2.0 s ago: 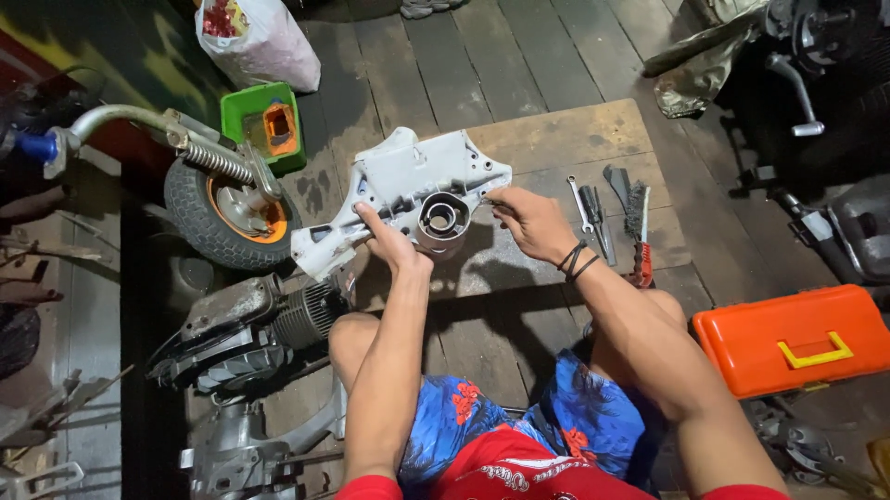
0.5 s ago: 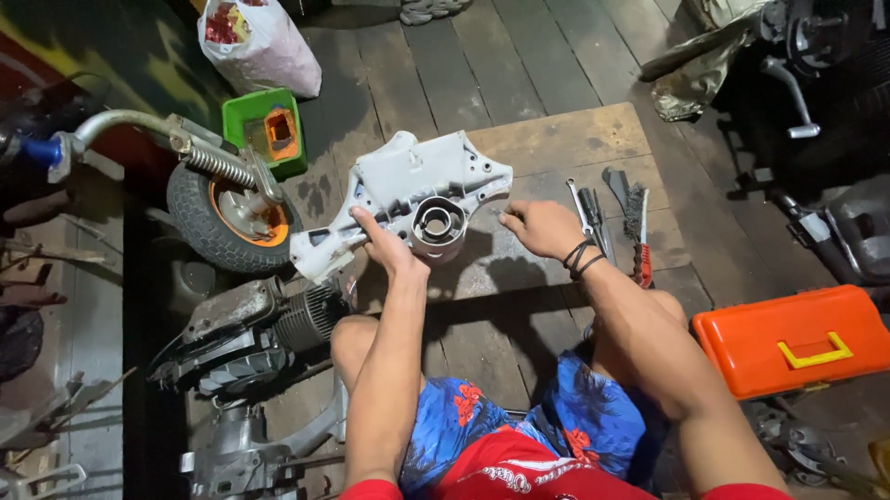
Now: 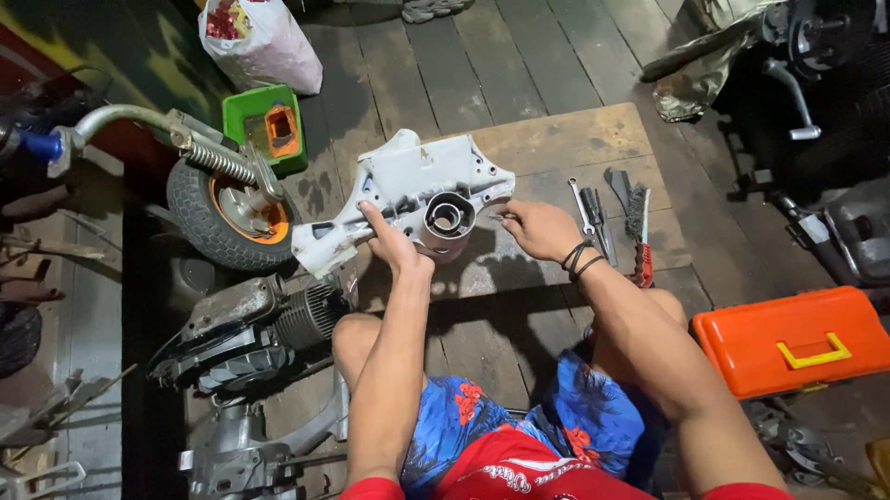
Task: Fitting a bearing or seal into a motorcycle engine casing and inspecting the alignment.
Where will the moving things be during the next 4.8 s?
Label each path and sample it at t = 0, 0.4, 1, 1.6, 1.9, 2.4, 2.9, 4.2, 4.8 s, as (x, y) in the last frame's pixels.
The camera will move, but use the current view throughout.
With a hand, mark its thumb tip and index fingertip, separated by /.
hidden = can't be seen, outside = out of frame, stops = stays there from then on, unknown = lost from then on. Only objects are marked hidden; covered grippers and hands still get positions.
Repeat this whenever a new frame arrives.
small thin metal scraper: (501, 215) (486, 210) (494, 199) (497, 196) (493, 207) (484, 209) hidden hidden hidden
right hand: (508, 222)/(507, 216) (500, 217)/(493, 211) (503, 207)/(499, 197) (502, 202)/(508, 198) (497, 215)/(501, 211) (497, 211)/(502, 218) stops

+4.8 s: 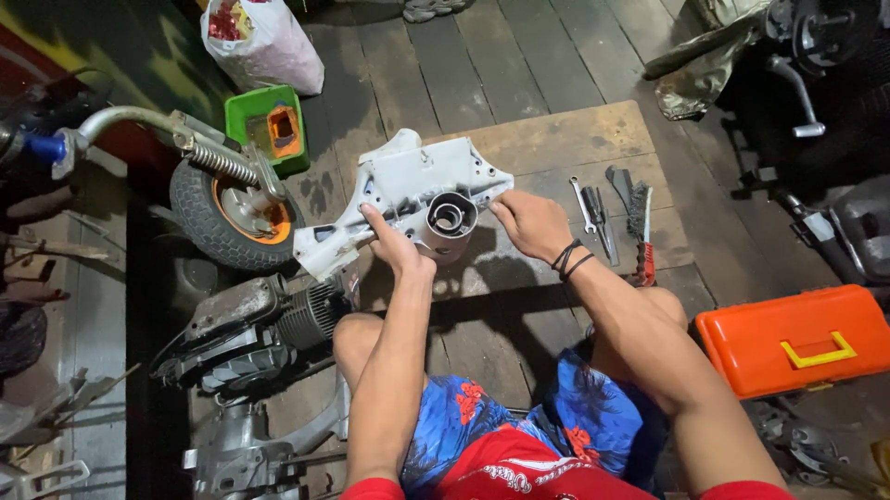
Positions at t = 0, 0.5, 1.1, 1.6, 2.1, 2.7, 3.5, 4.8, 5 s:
right hand: (496, 204)/(501, 214) (497, 207)/(501, 215) (497, 208)/(497, 214) (497, 201)/(501, 206) (494, 209)/(497, 217) (489, 216)/(491, 224) (486, 222)/(492, 234) (482, 219)/(496, 237) (486, 214)/(494, 233)

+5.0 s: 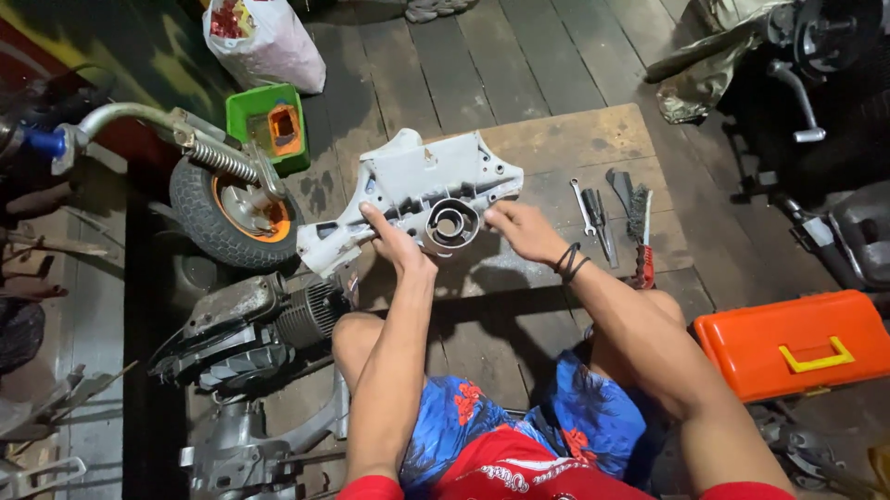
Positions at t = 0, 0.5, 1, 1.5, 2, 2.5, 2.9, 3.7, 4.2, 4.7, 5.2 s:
left hand: (361, 179)/(377, 221) (367, 187)/(383, 218) (367, 188)/(385, 215) (369, 194)/(387, 216) (370, 191)/(391, 213) (372, 191)/(390, 214) (373, 187)/(394, 209) stops
right hand: (487, 213)/(496, 232) (496, 201)/(499, 220) (488, 206)/(490, 224) (496, 204)/(503, 222) (489, 210)/(494, 225) (498, 205)/(507, 220) (499, 208)/(512, 223) (491, 207)/(499, 228) stops

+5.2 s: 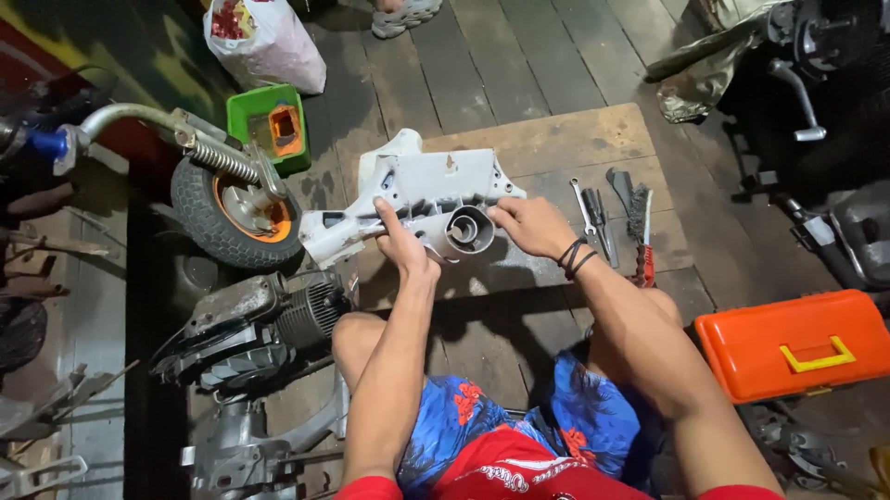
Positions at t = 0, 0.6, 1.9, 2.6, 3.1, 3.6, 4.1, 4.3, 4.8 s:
right hand: (491, 212)/(502, 229) (487, 214)/(498, 229) (503, 211)/(500, 209) (501, 200)/(502, 197) (497, 208)/(499, 207) (503, 206)/(506, 206) (504, 204)/(502, 206) (501, 211)/(501, 210) (502, 201)/(501, 200)

